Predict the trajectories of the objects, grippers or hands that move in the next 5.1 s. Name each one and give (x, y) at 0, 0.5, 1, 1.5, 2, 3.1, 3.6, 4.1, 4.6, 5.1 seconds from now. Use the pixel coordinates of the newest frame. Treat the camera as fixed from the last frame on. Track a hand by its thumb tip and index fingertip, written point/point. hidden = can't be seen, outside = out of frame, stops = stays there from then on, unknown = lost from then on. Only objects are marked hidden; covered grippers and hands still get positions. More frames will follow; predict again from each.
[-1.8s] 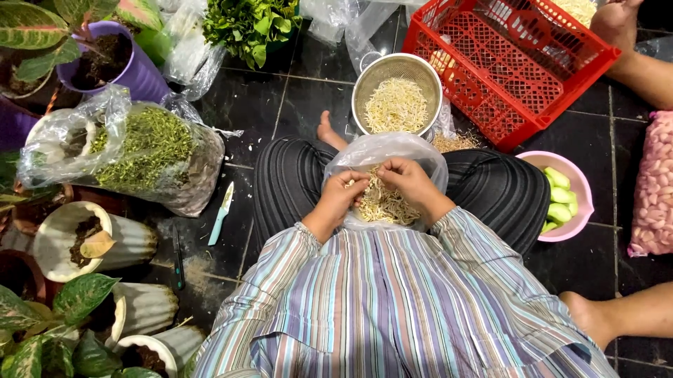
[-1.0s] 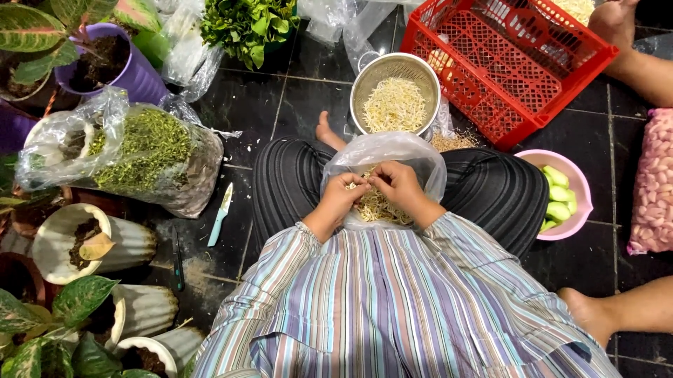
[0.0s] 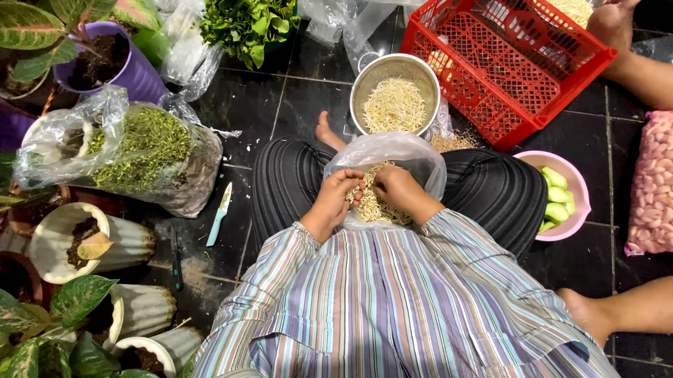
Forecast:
left hand: (358, 180)/(361, 173) (373, 188)/(371, 181) (363, 180)/(364, 180) (358, 178)/(360, 179) (373, 189)/(372, 184) (359, 178)/(359, 174) (366, 178)/(364, 180) (373, 191)/(369, 185) (358, 179)/(358, 173) (360, 178)/(362, 175)
right hand: (376, 189)/(376, 185) (374, 179)/(379, 184) (384, 175)/(380, 168) (388, 187)/(389, 189) (377, 191)/(381, 194) (379, 178)/(376, 180) (373, 188)/(373, 187) (372, 186)/(374, 185) (373, 184)/(373, 184) (378, 174)/(379, 175)

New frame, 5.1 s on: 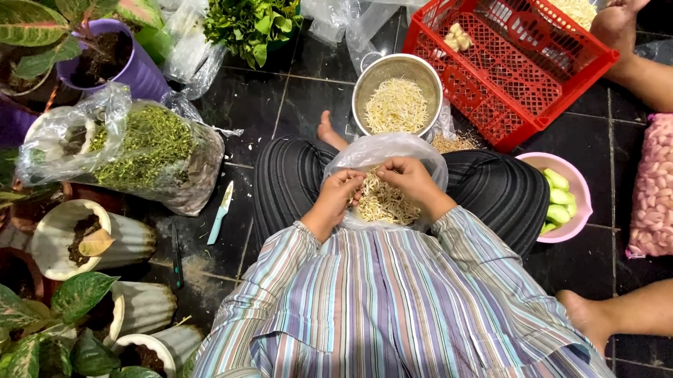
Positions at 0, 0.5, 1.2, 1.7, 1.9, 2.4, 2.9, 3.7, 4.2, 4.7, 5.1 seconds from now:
handful of bean sprouts: (353, 193) (356, 187) (353, 192) (355, 186) (354, 187) (350, 192) (350, 193) (353, 186) (354, 188) (357, 195) (344, 156)
left hand: (361, 177)/(364, 174) (373, 189)/(371, 186) (356, 173)/(360, 177) (373, 189)/(371, 184) (372, 190)/(370, 187) (352, 173)/(354, 177) (356, 175)/(357, 176) (370, 188)/(370, 183) (373, 194)/(370, 188) (365, 179)/(362, 178) (349, 144)/(347, 140)
right hand: (380, 174)/(380, 175) (375, 180)/(375, 181) (376, 187)/(375, 185) (375, 178)/(379, 180) (373, 183)/(374, 182) (379, 185)/(379, 187) (379, 186)/(383, 191) (377, 175)/(382, 180) (374, 185)/(376, 187) (422, 146)/(416, 146) (466, 120)/(463, 120)

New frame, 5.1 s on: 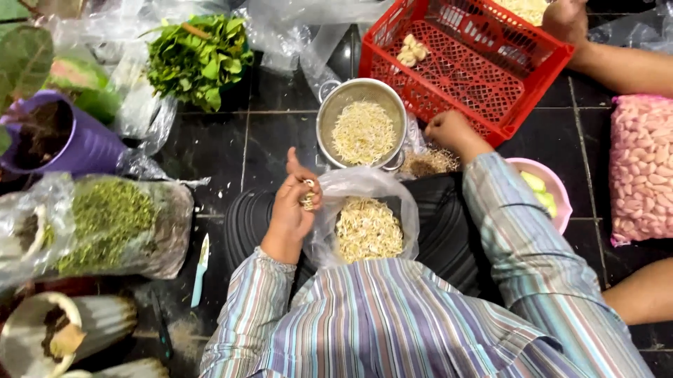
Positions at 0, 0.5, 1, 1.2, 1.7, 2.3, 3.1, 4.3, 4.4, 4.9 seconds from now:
handful of bean sprouts: (308, 196) (304, 148) hidden hidden hidden hidden hidden hidden hidden hidden
left hand: (311, 183)/(308, 180) (304, 133)/(303, 128) (323, 70)/(334, 75) (346, 88)/(310, 82) (350, 200)/(323, 163) (337, 213)/(332, 197) (333, 200)/(333, 192) (354, 228)/(354, 221) (352, 225)/(354, 218) (357, 224)/(359, 212)
right hand: (428, 133)/(426, 133) (420, 137)/(420, 130) (428, 137)/(428, 141) (436, 133)/(439, 134) (421, 140)/(419, 132) (389, 188)/(382, 187) (359, 219)/(353, 194) (368, 206)/(372, 202) (369, 209)/(372, 208) (364, 218)/(361, 207)

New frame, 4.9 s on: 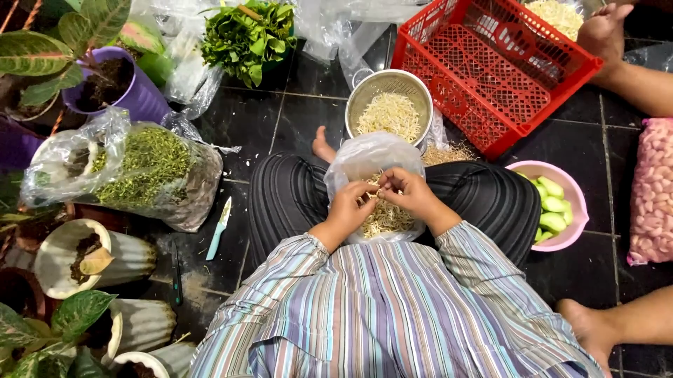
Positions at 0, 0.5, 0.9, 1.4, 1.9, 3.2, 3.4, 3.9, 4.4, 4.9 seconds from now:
handful of bean sprouts: (371, 193) (369, 193) (365, 191) (359, 186) (353, 192) (364, 193) (363, 194) (363, 193) (356, 195) (352, 193)
left hand: (374, 199)/(377, 188) (374, 196)/(376, 187) (370, 192)/(370, 188) (363, 184)/(365, 181) (355, 179)/(360, 177) (368, 187)/(368, 187) (367, 185)/(366, 186) (369, 186)/(367, 186) (363, 182)/(363, 184) (354, 177)/(355, 178)
right hand: (381, 194)/(380, 184) (379, 191)/(382, 181) (380, 190)/(381, 189) (385, 177)/(384, 174) (380, 189)/(379, 186) (373, 190)/(373, 184) (370, 194)/(371, 191) (370, 193)/(372, 195) (377, 178)/(378, 179) (379, 193)/(380, 189)

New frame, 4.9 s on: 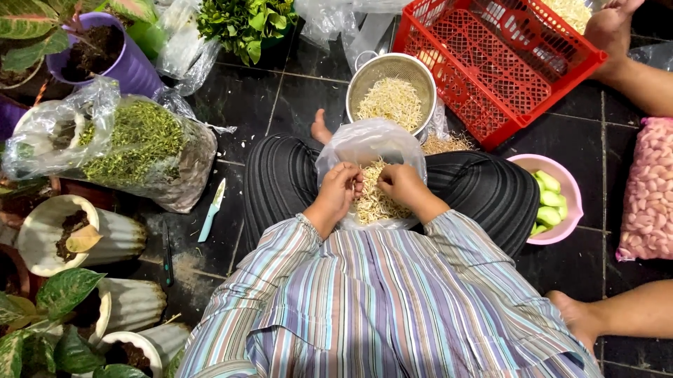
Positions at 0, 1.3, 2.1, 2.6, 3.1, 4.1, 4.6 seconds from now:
left hand: (356, 167)/(357, 169) (368, 181)/(368, 178) (369, 182)/(371, 172) (377, 187)/(376, 182) (369, 180)/(371, 178) (376, 180)/(375, 180) (374, 182)/(373, 182)
right hand: (380, 184)/(381, 181) (380, 171)/(382, 170) (387, 177)/(386, 180) (377, 177)/(377, 176) (389, 168)/(387, 167) (376, 176)/(375, 173) (375, 175)/(378, 173)

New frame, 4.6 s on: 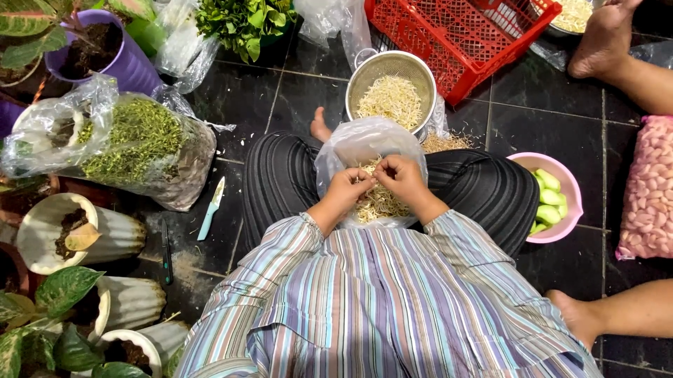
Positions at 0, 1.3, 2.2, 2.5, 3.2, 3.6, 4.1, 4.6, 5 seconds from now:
left hand: (373, 182)/(371, 182) (373, 183)/(371, 180) (368, 178)/(367, 175) (371, 181)/(370, 174) (374, 190)/(373, 184) (374, 190)/(375, 187) (355, 164)/(367, 169) (369, 178)/(371, 168) (370, 179)/(370, 174)

